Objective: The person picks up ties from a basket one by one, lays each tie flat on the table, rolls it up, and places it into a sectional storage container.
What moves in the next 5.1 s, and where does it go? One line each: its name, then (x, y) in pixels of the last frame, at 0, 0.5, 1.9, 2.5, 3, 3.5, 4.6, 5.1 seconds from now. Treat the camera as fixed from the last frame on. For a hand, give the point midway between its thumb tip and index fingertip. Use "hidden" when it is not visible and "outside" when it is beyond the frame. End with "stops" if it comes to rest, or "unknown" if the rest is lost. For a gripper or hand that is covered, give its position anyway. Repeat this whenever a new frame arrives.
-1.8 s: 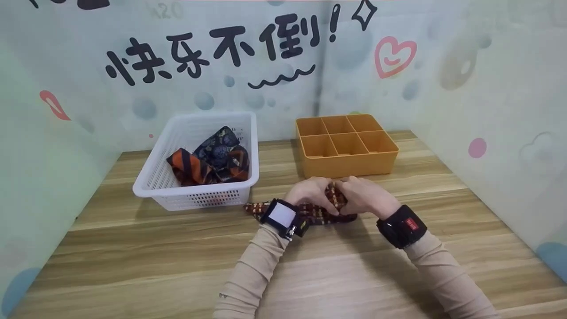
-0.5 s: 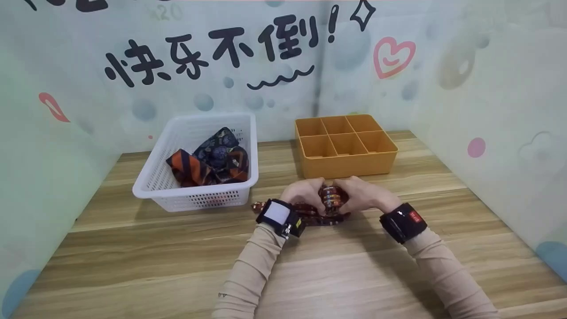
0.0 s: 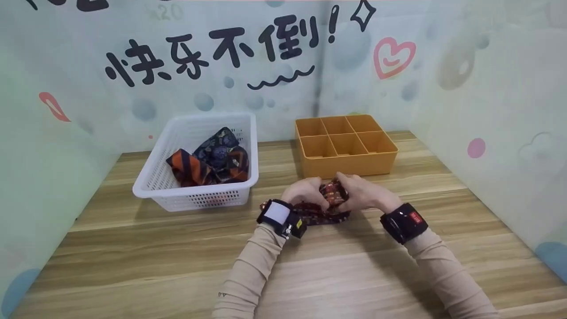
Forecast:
dark red patterned tie: (330, 204) (331, 204) (331, 204) (331, 204) (335, 204) (334, 203) (323, 196) (318, 192)
left hand: (322, 196) (329, 194) (326, 196) (322, 197) (329, 195) (332, 197) (313, 191) (309, 182)
right hand: (336, 192) (335, 193) (335, 196) (335, 196) (338, 195) (334, 193) (325, 179) (314, 184)

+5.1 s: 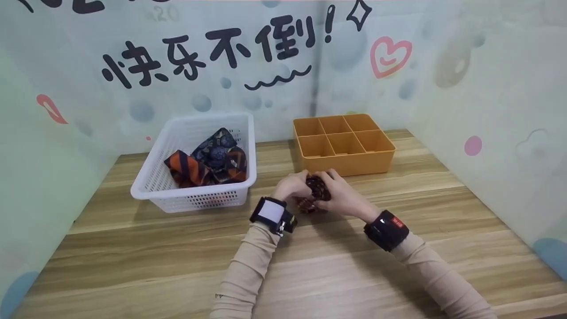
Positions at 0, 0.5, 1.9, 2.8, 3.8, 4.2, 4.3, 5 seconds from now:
dark red patterned tie: (316, 191) (312, 197) (318, 133) (310, 147) (315, 149) stops
orange and navy striped tie: (198, 171) (198, 171) (198, 171) (198, 171) (198, 171) (199, 167) (197, 165) (193, 148)
left hand: (307, 182) (307, 187) (310, 160) (311, 159) (217, 174) (214, 175) (210, 172) (189, 117)
right hand: (312, 183) (306, 191) (317, 122) (305, 138) (301, 172) (300, 177) (300, 177) (295, 174)

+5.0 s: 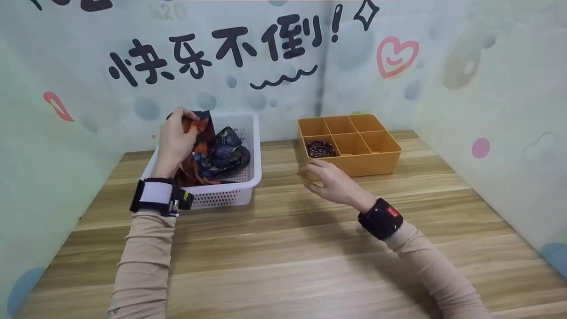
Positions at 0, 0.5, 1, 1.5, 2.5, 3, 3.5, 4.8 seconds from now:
orange and navy striped tie: (198, 146) (235, 120) (294, 161) (294, 181) (318, 181) (316, 177) (314, 214) (319, 218)
left hand: (194, 115) (234, 85) (299, 134) (309, 155) (294, 176) (265, 176) (262, 208) (214, 210)
right hand: (300, 174) (290, 154) (300, 139) (312, 160) (351, 165) (387, 152) (386, 186) (400, 191)

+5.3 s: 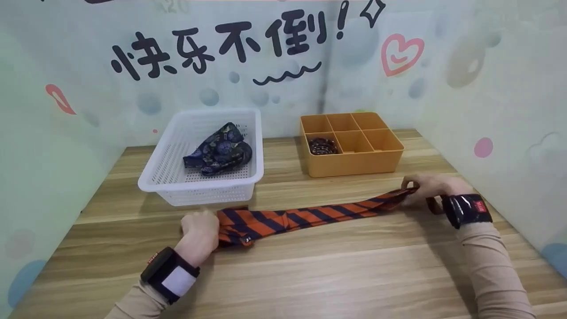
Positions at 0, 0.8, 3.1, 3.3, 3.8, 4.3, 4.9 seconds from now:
left hand: (216, 218) (219, 212) (169, 215) (164, 214) (269, 212) (399, 200) (306, 212)
right hand: (402, 192) (417, 183) (446, 184) (442, 187) (446, 186) (447, 189) (449, 192)

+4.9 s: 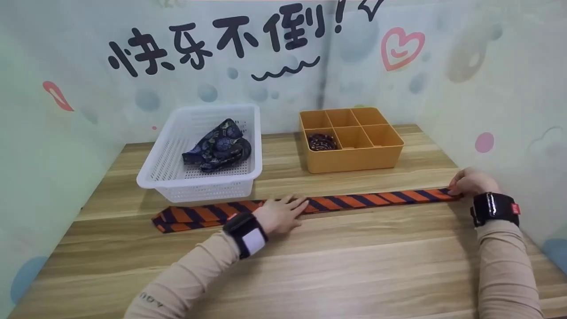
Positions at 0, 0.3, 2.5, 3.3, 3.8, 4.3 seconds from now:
orange and navy striped tie: (310, 205) (307, 204) (301, 205) (299, 206) stops
left hand: (305, 207) (271, 211) (428, 211) stops
right hand: (449, 186) (448, 187) (434, 183) (430, 189) (422, 187) unknown

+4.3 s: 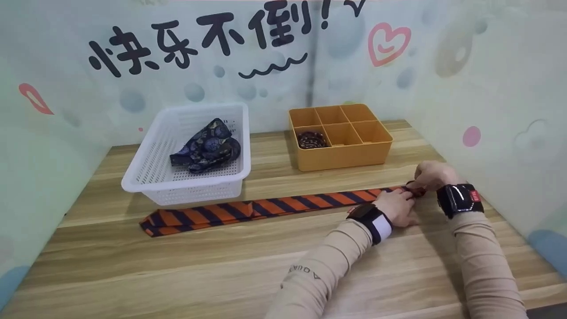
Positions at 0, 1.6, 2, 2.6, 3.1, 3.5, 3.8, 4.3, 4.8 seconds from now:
orange and navy striped tie: (287, 205) (283, 205) (283, 204) (280, 205) (278, 205) (275, 206) (273, 206) (271, 206) (268, 207)
left hand: (413, 205) (394, 176) (396, 182) (383, 187) (383, 184) (374, 183) (370, 188) (365, 184) (360, 185)

